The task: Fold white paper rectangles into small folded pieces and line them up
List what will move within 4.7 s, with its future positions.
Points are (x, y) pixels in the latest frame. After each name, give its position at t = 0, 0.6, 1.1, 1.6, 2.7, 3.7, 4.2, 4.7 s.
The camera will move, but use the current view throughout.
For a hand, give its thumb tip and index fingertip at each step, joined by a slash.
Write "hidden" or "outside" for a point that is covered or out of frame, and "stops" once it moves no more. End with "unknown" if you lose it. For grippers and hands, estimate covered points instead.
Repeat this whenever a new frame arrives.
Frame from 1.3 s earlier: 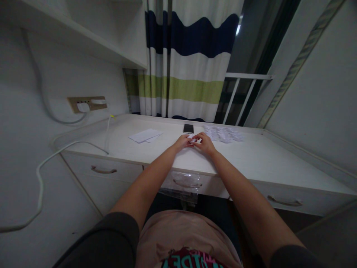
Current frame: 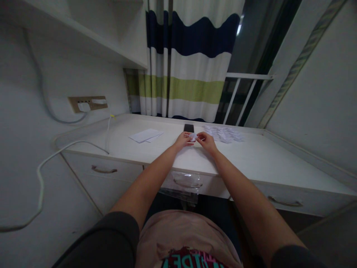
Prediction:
left hand: (194, 137)/(192, 135) (196, 137)/(196, 137) (194, 139)/(195, 139) (195, 137)/(193, 138) (190, 128)/(187, 132) (193, 132)/(191, 133) (196, 137)/(193, 135) (196, 138)/(192, 135)
right hand: (195, 137)/(196, 137) (193, 138)/(193, 136) (196, 136)/(197, 134) (195, 138)/(196, 139) (200, 131)/(204, 134) (196, 136)/(197, 136) stops

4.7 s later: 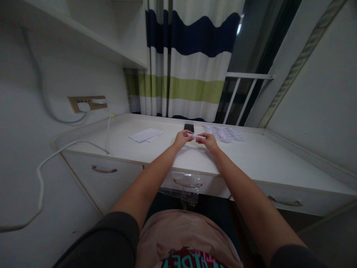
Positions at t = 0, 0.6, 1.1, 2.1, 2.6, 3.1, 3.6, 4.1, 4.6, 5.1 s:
left hand: (195, 137)/(192, 135) (195, 136)/(192, 133) (195, 138)/(192, 135) (194, 134)/(192, 134) (193, 133)/(192, 134) (191, 130)/(191, 133) (189, 128)/(190, 132) (189, 129)/(188, 131) (192, 133)/(189, 133) (195, 136)/(194, 131)

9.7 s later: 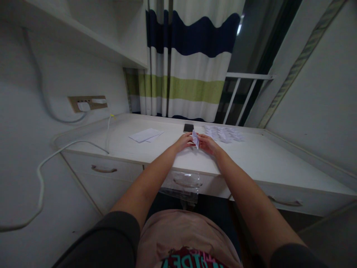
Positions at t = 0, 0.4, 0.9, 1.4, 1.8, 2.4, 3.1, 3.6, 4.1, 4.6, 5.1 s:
small folded white paper boat: (196, 139) (196, 139) (196, 139) (195, 139) (190, 133) (196, 135) (218, 125) (246, 129) (246, 137) (247, 137) (245, 141)
left hand: (195, 140)/(198, 135) (195, 143)/(199, 136) (196, 142)/(198, 136) (195, 135)/(195, 136) (188, 131)/(187, 132) (189, 131)/(189, 134) (210, 125)/(208, 125) (238, 131)/(238, 131) (238, 138)/(238, 138) (238, 138)/(238, 138) (227, 131)/(228, 132)
right hand: (196, 137)/(196, 136) (196, 137)/(197, 137) (196, 137)/(197, 137) (196, 136)/(197, 137) (197, 136)/(199, 137) (201, 135)/(203, 135) (221, 127)/(224, 128) (251, 133)/(253, 134) (251, 140)/(252, 140) (251, 140)/(252, 140) (256, 135)/(255, 136)

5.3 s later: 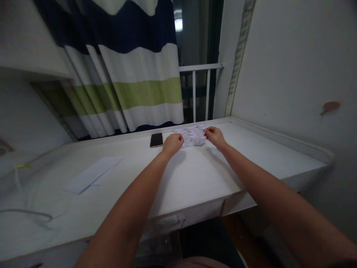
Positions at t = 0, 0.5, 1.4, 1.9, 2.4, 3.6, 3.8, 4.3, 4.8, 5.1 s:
white paper rectangle: (92, 174) (92, 174) (99, 169) (97, 169) (98, 170) (99, 170) (100, 168) (96, 168) (140, 142) (158, 151)
left hand: (182, 139)/(182, 142) (152, 159)/(155, 164) (103, 174)/(105, 174) (94, 172)/(96, 175) (98, 172)/(95, 177) (96, 173)/(99, 175) (97, 173)/(99, 175) (92, 167)/(94, 168) (128, 140)/(130, 141) (146, 148)/(147, 149)
right hand: (203, 131)/(203, 133) (168, 156)/(168, 160) (167, 157)/(168, 161) (167, 157)/(168, 161) (167, 157)/(168, 161) (167, 156)/(168, 160) (167, 156)/(168, 161) (166, 157)/(168, 161) (165, 153)/(165, 154) (163, 154)/(165, 152)

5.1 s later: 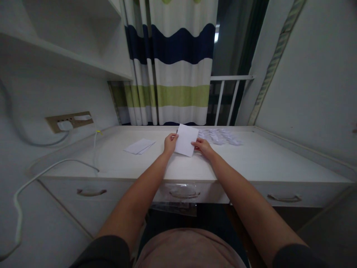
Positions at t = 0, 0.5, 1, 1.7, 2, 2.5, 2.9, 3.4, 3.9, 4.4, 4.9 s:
white paper rectangle: (186, 140) (188, 142) (188, 142) (189, 146) (188, 147) (186, 143) (186, 145) (186, 145) (187, 144) (189, 144) (189, 141)
left hand: (178, 135)/(178, 137) (184, 142)/(181, 141) (183, 142)/(182, 138) (182, 141)/(185, 142) (185, 147)/(184, 140) (184, 143)/(182, 142) (189, 148)/(186, 143) (189, 148)/(186, 143) (188, 144)/(186, 144) stops

